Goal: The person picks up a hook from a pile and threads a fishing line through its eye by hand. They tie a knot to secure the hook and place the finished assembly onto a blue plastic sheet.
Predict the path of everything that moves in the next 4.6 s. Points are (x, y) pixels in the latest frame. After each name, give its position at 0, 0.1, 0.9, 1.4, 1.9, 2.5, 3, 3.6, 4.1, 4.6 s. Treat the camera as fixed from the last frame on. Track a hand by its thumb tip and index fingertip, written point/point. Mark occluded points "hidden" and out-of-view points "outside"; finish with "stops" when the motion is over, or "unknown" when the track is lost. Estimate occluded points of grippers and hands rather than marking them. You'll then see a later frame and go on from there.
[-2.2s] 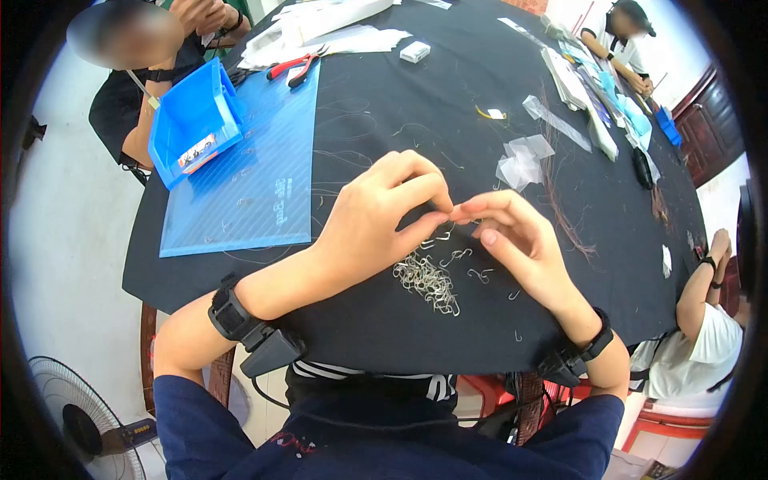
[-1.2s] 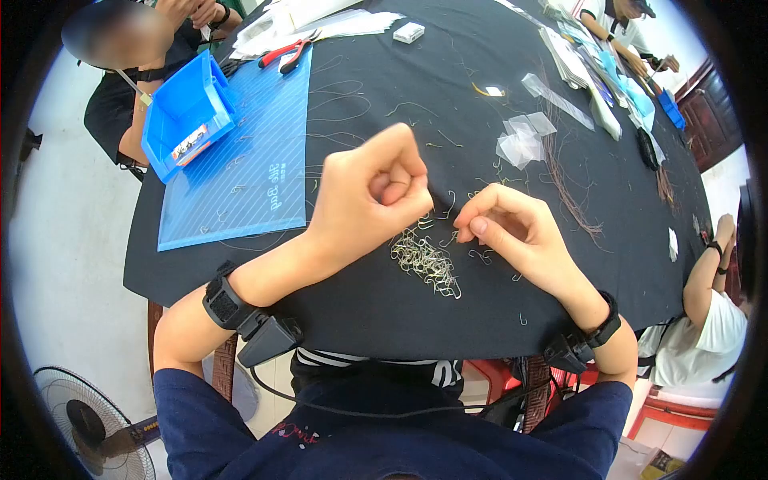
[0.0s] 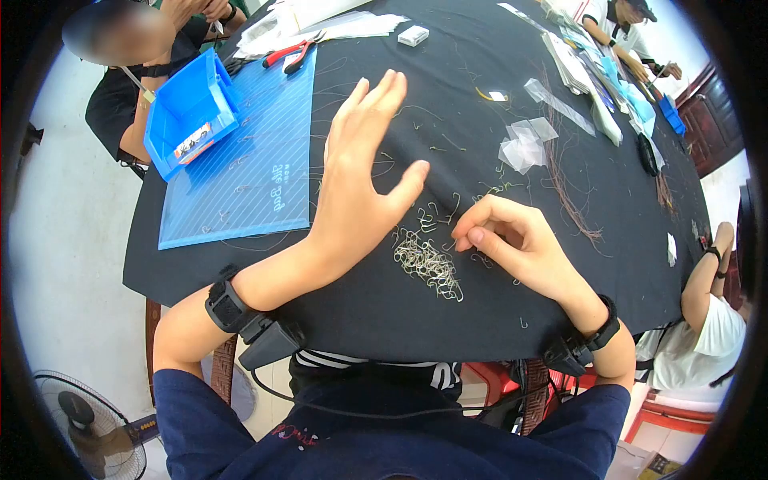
small metal fishing hook with green knotted line: hidden hidden hidden hidden hidden (484, 198) (484, 201) (475, 210) (473, 215) (470, 235)
left hand: (413, 167)/(406, 78) (408, 161)/(401, 81) (411, 203)/(417, 194) (403, 181)/(418, 171) (400, 166)/(432, 89) (439, 237)/(416, 234) (440, 242)/(417, 235) (443, 218)/(452, 198) (437, 242)/(448, 224) (452, 233)/(459, 225)
right hand: (471, 234)/(458, 234) (471, 233)/(459, 233) (477, 222)/(462, 222) (475, 223)/(462, 222) (476, 223)/(463, 224) (507, 175)/(498, 164) (500, 199)/(503, 185) (484, 212)/(480, 201) (486, 219)/(479, 205) (479, 232)/(474, 219)

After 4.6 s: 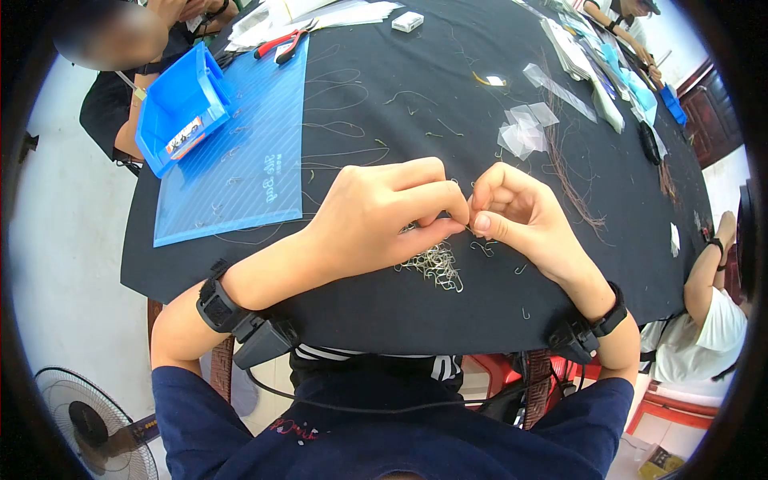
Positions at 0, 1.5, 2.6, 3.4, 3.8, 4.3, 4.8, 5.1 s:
right hand: (477, 220)/(472, 206) (474, 220)/(485, 215) (479, 221)/(490, 218) (476, 216)/(485, 217) (480, 221)/(487, 217) (473, 213)/(480, 206) (466, 225)/(482, 220) (464, 227)/(478, 222)

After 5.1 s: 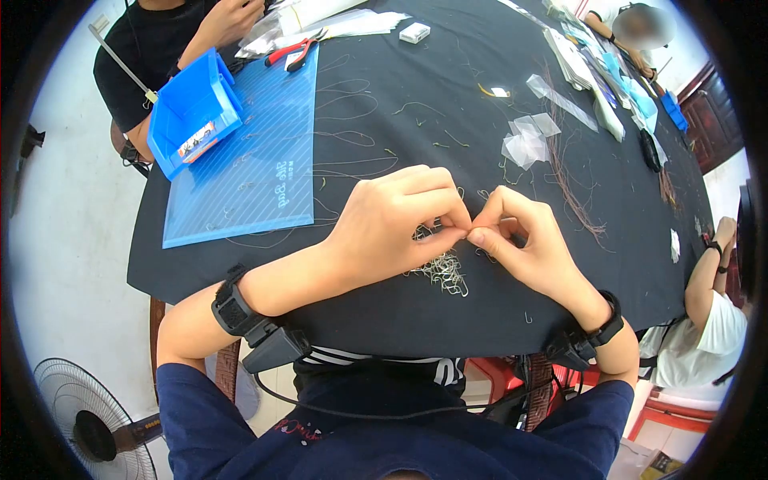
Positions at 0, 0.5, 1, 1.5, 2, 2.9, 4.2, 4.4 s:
small metal fishing hook with green knotted line: (468, 232) (483, 226) (478, 212) (476, 216) (474, 226) (476, 214) (479, 226) (482, 231)
left hand: (454, 223)/(459, 219) (468, 232)/(473, 220) (469, 219)/(460, 220) (462, 220)/(458, 216) (452, 229)/(454, 220) (461, 216)/(462, 209) (460, 224)/(468, 218) (462, 228)/(472, 220)
right hand: (469, 234)/(482, 229) (484, 229)/(477, 231) (491, 217)/(496, 209) (487, 224)/(491, 218) (481, 227)/(484, 221) (482, 226)/(490, 219) (481, 231)/(487, 222) (480, 238)/(487, 231)

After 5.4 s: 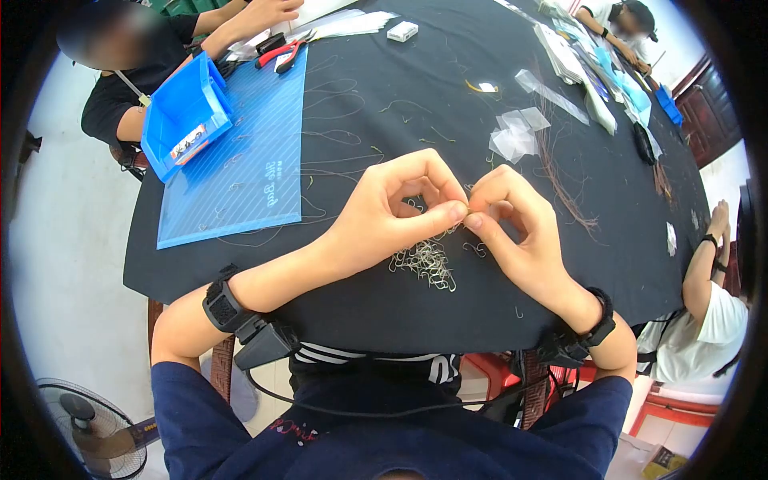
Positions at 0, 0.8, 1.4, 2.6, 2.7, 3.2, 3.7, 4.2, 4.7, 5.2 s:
small metal fishing hook with green knotted line: (467, 212) (464, 208) (462, 216) (449, 235) (449, 235) (453, 227) (453, 227) hidden hidden hidden
small metal fishing hook with green knotted line: hidden hidden hidden (472, 191) (472, 191) (471, 192) (470, 194) (457, 223) (459, 214) (454, 209)
left hand: (461, 213)/(453, 207) (453, 209)/(451, 200) (449, 221)/(449, 211) (396, 148)/(373, 71) (399, 154)/(380, 76) (430, 178)/(394, 203) (435, 202)/(409, 214) (434, 193)/(413, 206) (438, 216)/(446, 204) (427, 206)/(431, 204)
right hand: (463, 218)/(470, 209) (465, 214)/(467, 210) (466, 214)/(472, 212) (458, 251)/(465, 245) (457, 252)/(464, 245) (481, 200)/(471, 192) (478, 203)/(482, 186) (466, 226)/(475, 211) (468, 214)/(479, 207) (472, 215)/(476, 208)

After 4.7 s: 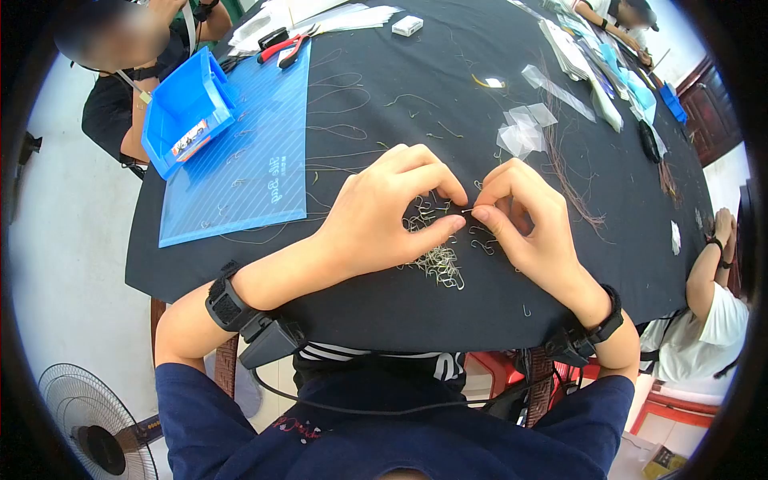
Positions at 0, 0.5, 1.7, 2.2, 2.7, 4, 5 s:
left hand: (447, 213)/(455, 201) (435, 202)/(440, 200) (451, 227)/(455, 214) (453, 222)/(454, 214) (447, 228)/(431, 224) (451, 231)/(430, 228) (457, 218)/(449, 210)
right hand: (477, 212)/(488, 204) (481, 212)/(484, 205) (477, 217)/(482, 205) (475, 220)/(483, 207) (472, 227)/(475, 219) (477, 230)/(480, 217) (484, 220)/(489, 208)

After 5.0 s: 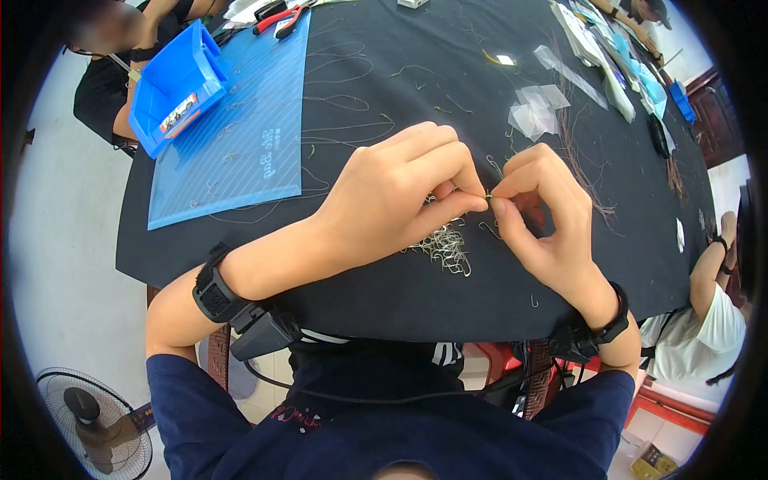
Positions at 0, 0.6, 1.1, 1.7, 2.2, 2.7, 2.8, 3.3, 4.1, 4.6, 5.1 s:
small metal fishing hook with green knotted line: (488, 197) (484, 200) (488, 197) (492, 202) (499, 216) (485, 199) (481, 189) (480, 204) hidden hidden hidden
left hand: (469, 200)/(461, 190) (459, 200)/(457, 193) (467, 202)/(474, 194) (479, 206)/(474, 193) (487, 219)/(468, 204) (469, 203)/(463, 199) (461, 191)/(458, 187) (450, 211)/(452, 208) (419, 141)/(428, 58) (436, 163)/(462, 107) (435, 162)/(457, 112)
right hand: (498, 203)/(505, 191) (487, 203)/(491, 197) (498, 198)/(490, 200) (491, 211)/(489, 205) (498, 225)/(496, 218) (491, 199)/(490, 198) (493, 195)/(491, 190) (486, 201)/(473, 206) (493, 197)/(479, 190) (489, 183)/(493, 164) (482, 170)/(486, 159)

